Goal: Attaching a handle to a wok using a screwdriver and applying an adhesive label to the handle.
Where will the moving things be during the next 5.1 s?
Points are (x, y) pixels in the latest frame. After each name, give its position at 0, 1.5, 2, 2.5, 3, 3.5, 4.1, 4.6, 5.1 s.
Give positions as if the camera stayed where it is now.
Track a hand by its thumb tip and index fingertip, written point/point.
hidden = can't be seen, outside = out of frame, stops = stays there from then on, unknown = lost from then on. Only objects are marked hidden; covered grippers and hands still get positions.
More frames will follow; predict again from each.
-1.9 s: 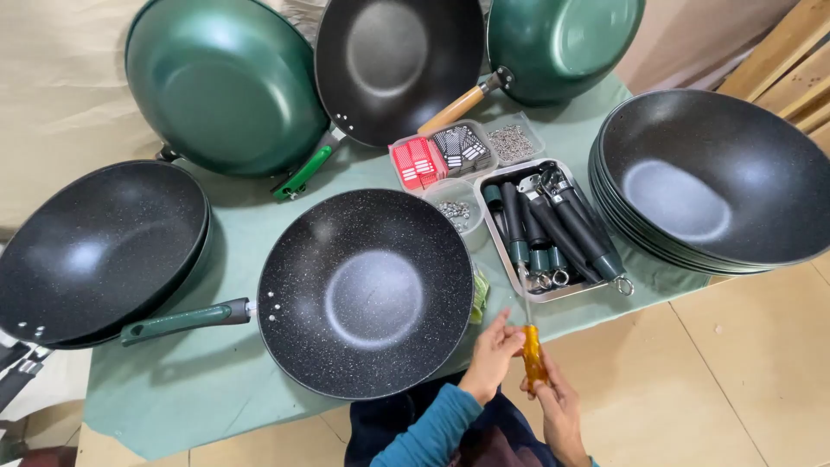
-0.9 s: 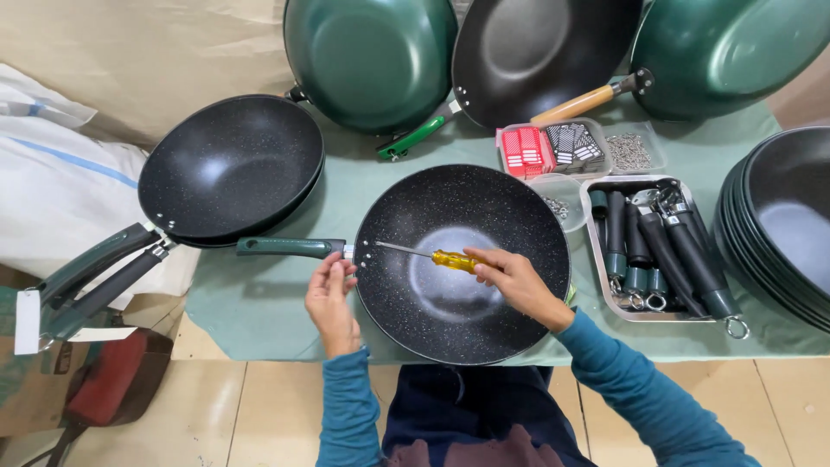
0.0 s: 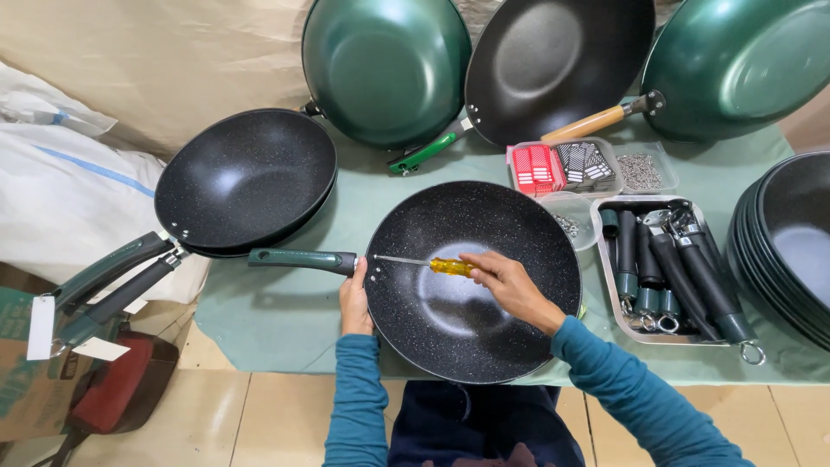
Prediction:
right hand: (473, 270)/(459, 252) (477, 264)/(471, 233) (477, 268)/(469, 246) (482, 265)/(477, 242) (485, 259)/(485, 246) (488, 263)/(485, 247) (485, 267)/(488, 247) (487, 262)/(487, 249) (490, 260)/(485, 240)

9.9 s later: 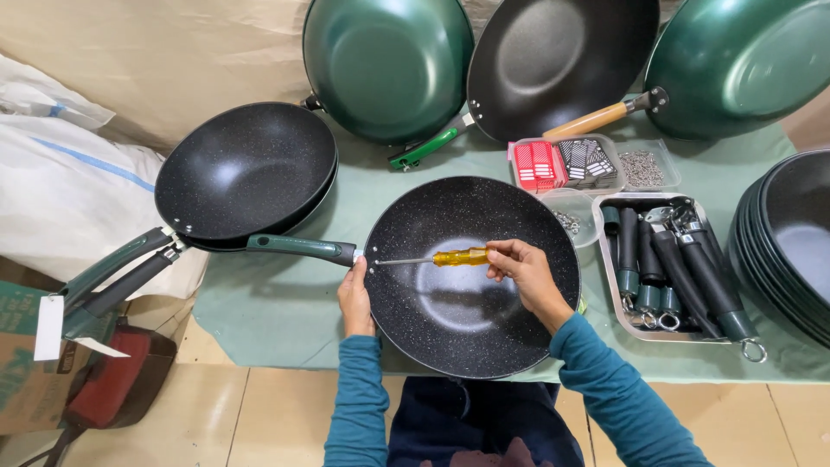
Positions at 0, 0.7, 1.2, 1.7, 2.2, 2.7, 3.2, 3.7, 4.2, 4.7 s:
right hand: (488, 255)/(487, 245) (488, 255)/(488, 246) (486, 269)/(488, 260) (483, 270)/(485, 262) (484, 270)/(486, 263) stops

